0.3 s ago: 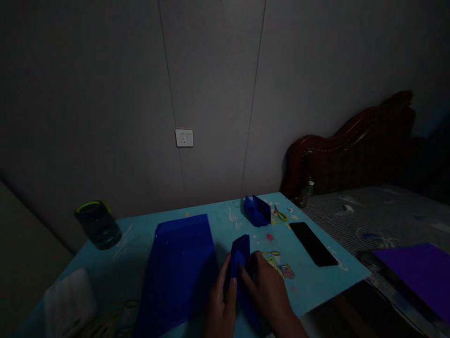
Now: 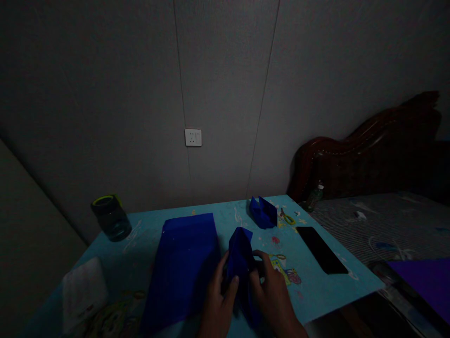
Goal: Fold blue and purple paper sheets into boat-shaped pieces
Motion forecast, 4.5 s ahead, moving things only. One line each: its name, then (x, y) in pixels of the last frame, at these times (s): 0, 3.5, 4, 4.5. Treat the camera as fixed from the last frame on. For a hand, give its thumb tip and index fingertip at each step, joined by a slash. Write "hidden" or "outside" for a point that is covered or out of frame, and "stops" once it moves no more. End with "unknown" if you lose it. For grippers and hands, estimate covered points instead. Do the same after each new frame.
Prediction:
blue origami boat paper: (242, 265) (205, 261) (192, 265) (191, 263)
left hand: (234, 273)/(230, 253) (156, 216)/(163, 216) (167, 301)/(173, 286) (162, 295)/(166, 294)

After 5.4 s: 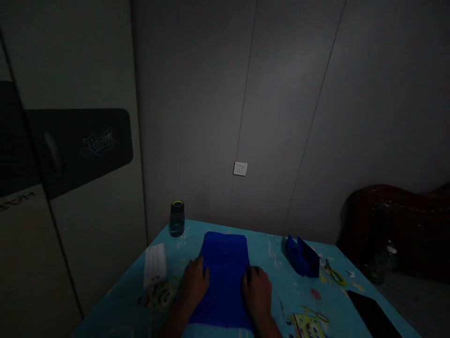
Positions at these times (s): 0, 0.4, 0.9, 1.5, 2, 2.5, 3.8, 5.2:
blue origami boat paper: (296, 256) (296, 256) (294, 251) (243, 251) (253, 261) (250, 262) (248, 271) (256, 260)
left hand: (203, 267)/(203, 256) (212, 265)/(212, 248) (224, 265)/(227, 255) (241, 262)/(235, 245) (248, 273)/(247, 255) (240, 265)/(246, 263) (235, 262)/(239, 257) (230, 246)/(228, 244)
right hand: (248, 275)/(247, 269) (254, 277)/(249, 270) (298, 267)/(295, 254) (251, 277)/(248, 273) (256, 269)/(254, 265) (255, 269)/(254, 264) (262, 267)/(260, 260) (295, 256)/(294, 255)

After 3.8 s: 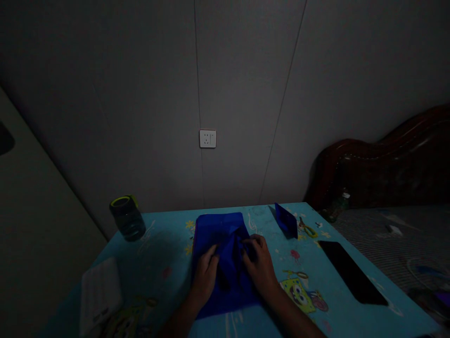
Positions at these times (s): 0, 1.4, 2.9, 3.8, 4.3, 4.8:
blue origami boat paper: (230, 257) (238, 245) (247, 285) (237, 279) (238, 254) (225, 259)
left hand: (214, 254)/(219, 244) (205, 240)/(203, 235) unknown
right hand: (245, 251)/(242, 243) (279, 230)/(277, 227) (269, 236)/(266, 238) (256, 249)/(252, 257) (265, 234)/(260, 232) (256, 267)/(250, 259)

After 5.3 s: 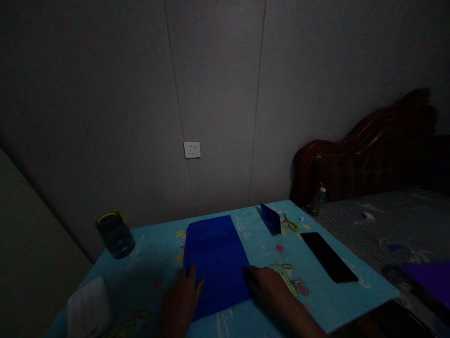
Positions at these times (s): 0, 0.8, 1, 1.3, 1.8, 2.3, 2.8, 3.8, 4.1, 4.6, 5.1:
blue origami boat paper: (215, 263) (214, 265) (216, 270) (217, 261) (220, 262) (213, 266) (216, 297) stops
blue origami boat paper: (271, 219) (271, 219) (271, 219) (271, 219) (271, 219) (271, 219) (270, 217) (216, 249) (215, 244) (223, 249) (225, 249)
left hand: (198, 280)/(195, 268) (191, 250)/(188, 241) (195, 251)/(195, 246) (194, 251)/(191, 240) (197, 253)/(192, 240) (192, 252)/(187, 241) (192, 253)/(193, 243) (208, 250)/(205, 238) (213, 249)/(206, 236) (215, 254)/(218, 242) (215, 254)/(220, 243)
right hand: (255, 280)/(249, 282) (237, 250)/(237, 244) (237, 252)/(236, 244) (240, 242)/(242, 234) (240, 241)/(240, 237) (253, 237)/(252, 231) (278, 233)/(272, 229) (222, 245)/(219, 243) (223, 248)/(219, 249) (221, 248)/(228, 245) (229, 246)/(228, 241)

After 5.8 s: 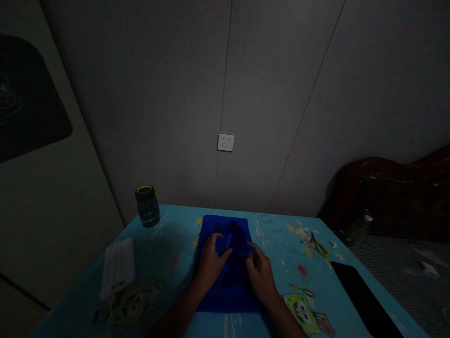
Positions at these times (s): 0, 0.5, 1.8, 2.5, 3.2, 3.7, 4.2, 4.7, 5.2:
blue origami boat paper: (236, 252) (237, 248) (235, 228) (239, 223) (249, 228) (251, 286) (241, 280) (239, 241) (233, 251)
left hand: (228, 249)/(224, 238) (219, 237)/(220, 230) (207, 229)/(207, 224) (208, 229)/(208, 226) (201, 230)/(220, 233) (213, 228)/(219, 229) (205, 226)/(208, 228) (205, 225)/(207, 222) (216, 276)/(215, 263)
right hand: (246, 254)/(242, 244) (256, 240)/(250, 244) (285, 235)/(279, 238) (292, 233)/(288, 234) (273, 237)/(265, 235) (270, 260)/(266, 264) (265, 258)/(262, 266) (264, 245)/(257, 247) (259, 248)/(255, 243)

